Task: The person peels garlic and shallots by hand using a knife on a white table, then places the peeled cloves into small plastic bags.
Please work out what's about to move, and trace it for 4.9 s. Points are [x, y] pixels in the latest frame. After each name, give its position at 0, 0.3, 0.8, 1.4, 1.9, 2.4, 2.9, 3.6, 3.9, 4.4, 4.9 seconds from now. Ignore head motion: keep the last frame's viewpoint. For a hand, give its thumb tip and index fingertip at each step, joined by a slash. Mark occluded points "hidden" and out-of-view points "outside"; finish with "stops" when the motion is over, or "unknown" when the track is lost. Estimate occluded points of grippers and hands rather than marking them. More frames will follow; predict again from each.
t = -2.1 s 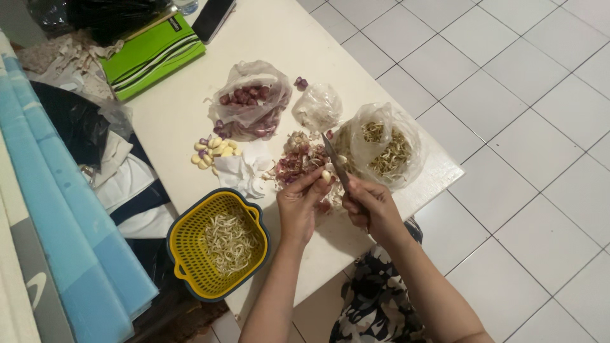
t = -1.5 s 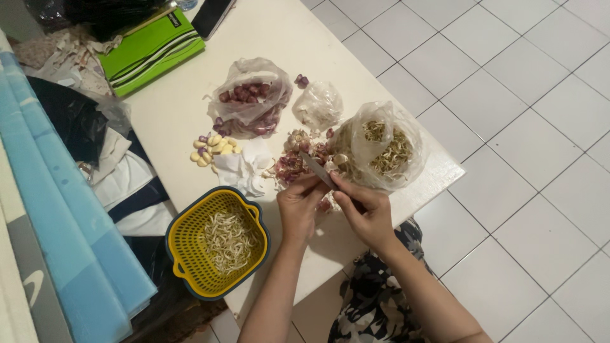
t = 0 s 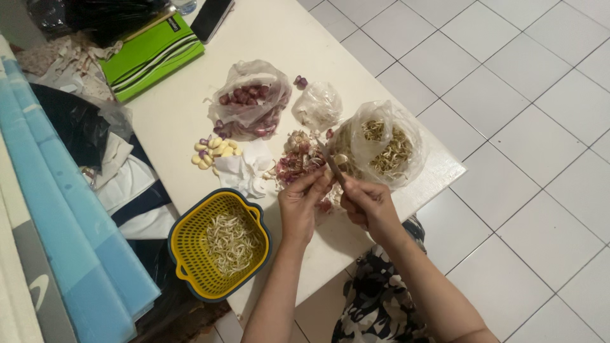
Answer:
small metal kitchen knife: [340, 178] [342, 181] [343, 180] [348, 176] [358, 181] [354, 178] [355, 166] [359, 165] [342, 170] [343, 179] [337, 189]
left hand: [323, 181]/[324, 171] [324, 181]/[324, 169] [326, 183]/[327, 171] [329, 183]/[327, 168] [321, 178]/[321, 164] [246, 151]/[244, 157] [302, 179]/[301, 178] [340, 195]/[342, 189] [314, 177]/[319, 170] [316, 179]/[321, 171] [320, 183]/[323, 178]
right hand: [353, 187]/[336, 180] [354, 188]/[338, 172] [353, 185]/[346, 200] [356, 177]/[355, 197] [353, 187]/[345, 172] [343, 181]/[345, 174] [350, 177]/[349, 176] [356, 180]/[352, 179] [355, 178]/[340, 168] [351, 186]/[342, 164] [348, 192]/[333, 176]

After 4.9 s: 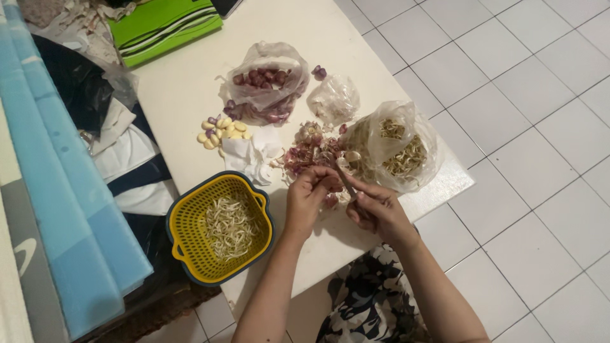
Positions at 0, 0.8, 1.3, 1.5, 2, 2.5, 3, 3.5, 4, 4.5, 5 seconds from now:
small metal kitchen knife: [350, 189] [351, 187] [350, 185] [353, 186] [362, 175] [364, 173] [348, 188] [363, 174] [357, 181] [350, 189] [353, 184]
left hand: [332, 179]/[335, 175] [332, 176]/[334, 172] [331, 178]/[334, 172] [333, 178]/[335, 173] [341, 185]/[337, 165] [345, 186]/[324, 155] [333, 181]/[338, 174] [338, 184]/[341, 173] stops
right hand: [361, 193]/[346, 175] [362, 193]/[343, 176] [359, 193]/[347, 176] [361, 188]/[347, 188] [374, 183]/[357, 174] [375, 182]/[363, 165] [352, 195]/[352, 179] [375, 182]/[363, 169] [364, 187]/[360, 167] [358, 195]/[350, 175] [364, 191]/[349, 180]

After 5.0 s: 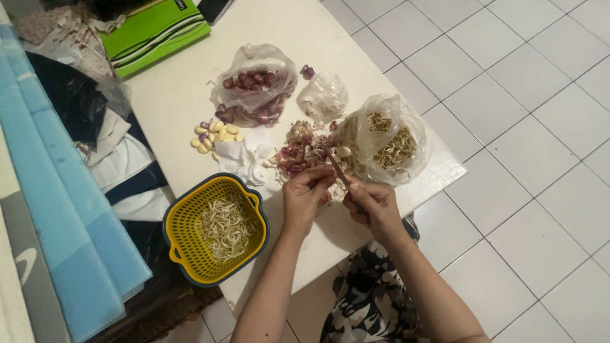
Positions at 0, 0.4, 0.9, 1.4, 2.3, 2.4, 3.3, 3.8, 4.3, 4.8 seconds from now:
small metal kitchen knife: [344, 180] [347, 177] [354, 172] [334, 182] [341, 181] [343, 181] [339, 179] [343, 179] [352, 175] [333, 177]
slim garlic clove: [335, 174] [334, 170] [324, 168] [325, 171] stops
left hand: [330, 178]/[332, 170] [333, 180]/[333, 165] [320, 174]/[321, 160] [321, 175]/[320, 165] [324, 176]/[326, 165] [326, 177]/[328, 166] [327, 181]/[326, 171] [330, 178]/[331, 170] stops
right hand: [355, 186]/[341, 177] [357, 176]/[351, 184] [363, 178]/[352, 166] [339, 192]/[336, 166] [354, 185]/[336, 178] [354, 181]/[341, 187] [347, 188]/[340, 169] [354, 183]/[339, 173] [362, 179]/[349, 159] [344, 190]/[336, 174]

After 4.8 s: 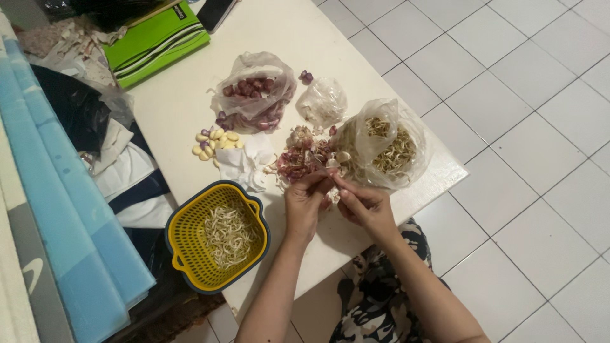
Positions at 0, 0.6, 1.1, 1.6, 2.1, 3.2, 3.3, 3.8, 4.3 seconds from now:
small metal kitchen knife: [334, 181] [349, 175] [345, 179] [334, 186] [337, 183] [351, 174] [351, 173] [348, 181] [338, 187]
right hand: [345, 194]/[336, 178] [356, 181]/[347, 167] [348, 193]/[348, 167] [340, 197]/[335, 174] [344, 188]/[336, 176] [360, 179]/[347, 168] [361, 179]/[348, 166] [355, 183]/[350, 167] [343, 198]/[340, 177]

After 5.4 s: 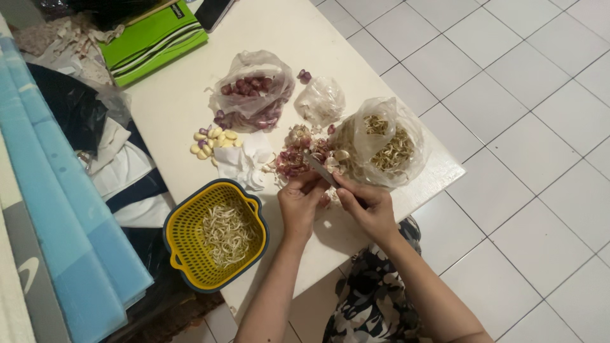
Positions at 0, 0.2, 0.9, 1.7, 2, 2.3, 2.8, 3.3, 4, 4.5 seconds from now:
small metal kitchen knife: [335, 184] [336, 184] [336, 180] [336, 185] [334, 186] [336, 182] [340, 185] [345, 181] [363, 173] [371, 172]
right hand: [341, 193]/[337, 175] [345, 192]/[336, 176] [350, 189]/[336, 180] [341, 199]/[334, 173] [342, 197]/[337, 179] [345, 190]/[336, 176] [350, 186]/[336, 188] [356, 183]/[341, 180] [346, 180]/[344, 170] [351, 178]/[347, 170]

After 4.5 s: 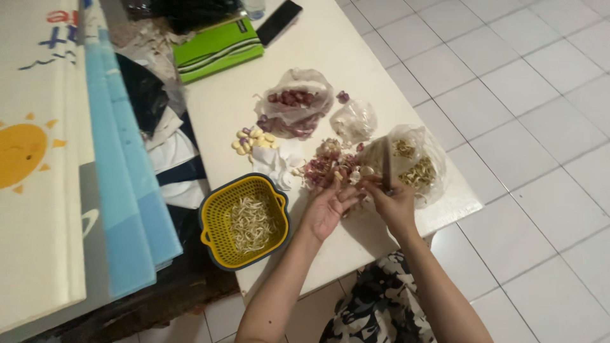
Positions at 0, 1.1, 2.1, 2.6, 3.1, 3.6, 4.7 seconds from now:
small metal kitchen knife: [387, 183] [378, 181] [343, 222] [352, 223] stops
slim garlic clove: [337, 176] [340, 164] hidden hidden hidden hidden hidden
small clear plastic bag of garlic: [354, 122] [354, 122] [354, 122] [361, 122] [340, 146] [304, 183] [333, 187]
left hand: [336, 181]/[339, 169] [336, 166]/[341, 158] [253, 139]/[252, 139] [362, 114]/[357, 104] [325, 157]/[326, 139] [307, 179]/[290, 157] [333, 197]/[315, 171]
right hand: [368, 184]/[366, 177] [357, 190]/[355, 178] [360, 228]/[355, 211] [360, 118]/[363, 109] [364, 138]/[354, 129] [343, 216]/[319, 190] [345, 165]/[334, 157]

